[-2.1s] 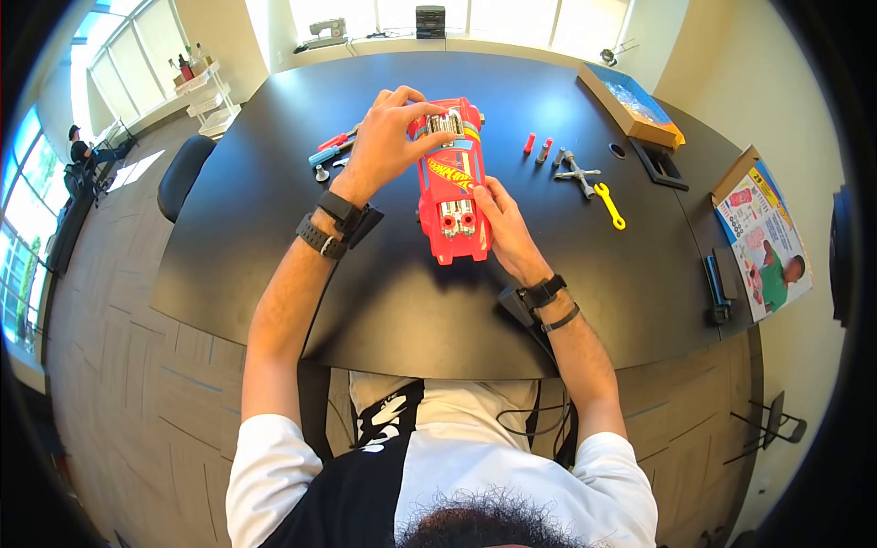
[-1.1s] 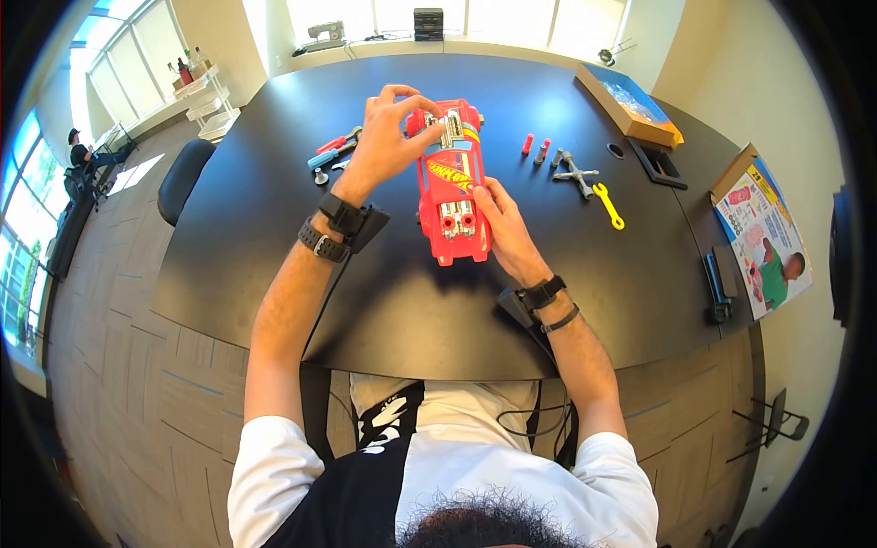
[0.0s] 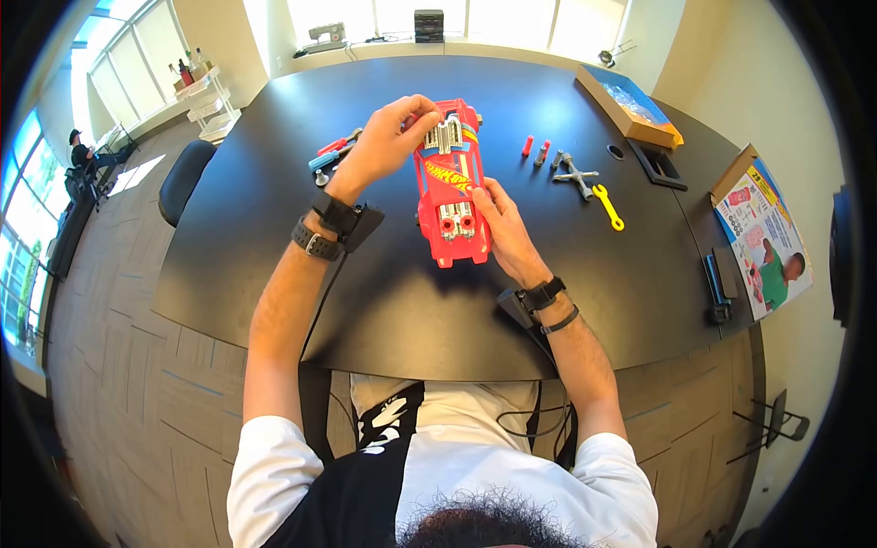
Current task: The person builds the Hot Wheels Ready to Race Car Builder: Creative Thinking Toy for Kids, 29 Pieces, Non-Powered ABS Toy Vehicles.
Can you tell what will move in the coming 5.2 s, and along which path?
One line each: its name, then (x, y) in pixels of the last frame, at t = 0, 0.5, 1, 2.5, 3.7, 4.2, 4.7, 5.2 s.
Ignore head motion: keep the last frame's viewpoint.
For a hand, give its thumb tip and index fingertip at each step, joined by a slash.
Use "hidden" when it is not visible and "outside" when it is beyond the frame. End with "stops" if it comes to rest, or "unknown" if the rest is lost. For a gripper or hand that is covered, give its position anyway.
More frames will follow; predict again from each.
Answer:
chrome toy engine piece: (443, 133) (447, 137) (444, 129) (459, 115) hidden hidden hidden hidden
flat silver bumper piece: (341, 166) (341, 166) (341, 166) (341, 166) hidden (359, 161) (370, 113) (438, 126)
left hand: (437, 118)/(438, 121) (448, 141)/(436, 123) (445, 142)/(439, 114) (410, 111)/(438, 108) (379, 125)/(376, 124) (354, 167)/(349, 164) (378, 127)/(368, 120) (447, 132)/(445, 119)
right hand: (477, 184)/(465, 180) (478, 183)/(466, 180) (478, 183)/(466, 180) (498, 172)/(466, 172) (477, 187)/(470, 182) (473, 198)/(468, 192) (473, 198)/(469, 192) (468, 203)/(466, 196)

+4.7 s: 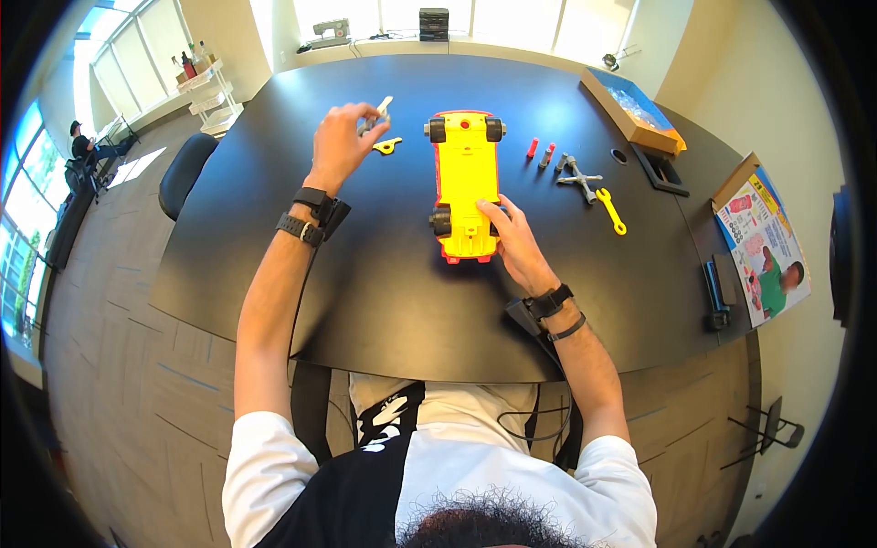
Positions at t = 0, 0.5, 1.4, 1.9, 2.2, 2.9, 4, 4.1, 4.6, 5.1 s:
flat silver bumper piece: (380, 110) (450, 125) (469, 112) (457, 114) (461, 112) (460, 110) (454, 105) (455, 105) (458, 104) (462, 103)
gray round toy bolt: (328, 175) (328, 175) (317, 165) (372, 138) (444, 109) (452, 122) stops
left hand: (386, 124)/(375, 116) (457, 131)/(455, 118) (332, 170)/(320, 155) (367, 116)/(359, 112) (445, 108)/(440, 96) (453, 126)/(457, 108) (450, 122)/(435, 73) (447, 120)/(433, 72) (450, 122)/(445, 91) (454, 124)/(456, 108)

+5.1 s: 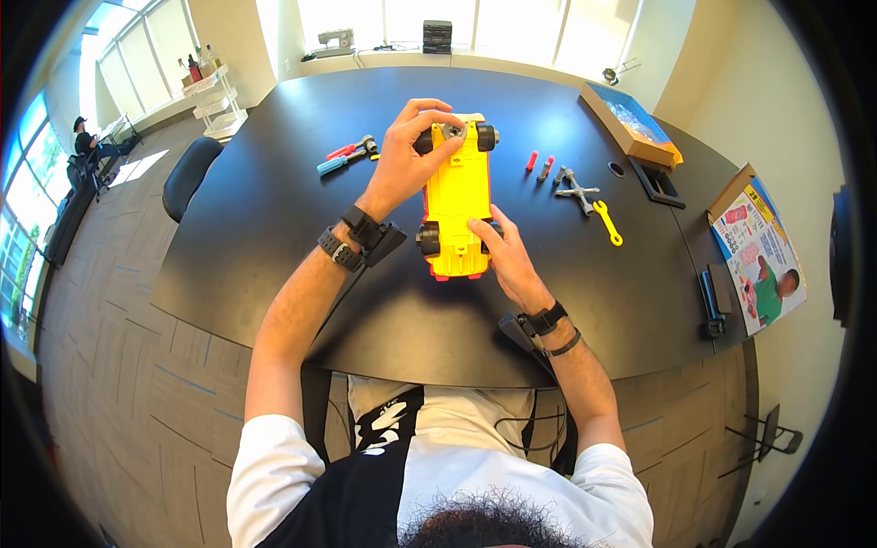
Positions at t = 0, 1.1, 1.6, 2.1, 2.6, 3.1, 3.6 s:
red toy car with yellow underside: (456, 196) (452, 203) (441, 155) (453, 212) (436, 160) (452, 144) (474, 172)
chrome toy engine piece: hidden (438, 221) (466, 193) (492, 174) (429, 116) (410, 125) (462, 189)
left hand: (456, 137)/(459, 122) (426, 158)/(459, 183) (399, 138)/(439, 147) (417, 174)/(441, 186) (429, 159)/(424, 136) (323, 139)/(413, 126) (452, 191)/(460, 183)
right hand: (472, 215)/(468, 203) (487, 196)/(489, 143) (483, 191)/(464, 188) (511, 154)/(505, 154) (525, 167)/(506, 190) (520, 155)/(488, 153) (507, 119)/(505, 135)

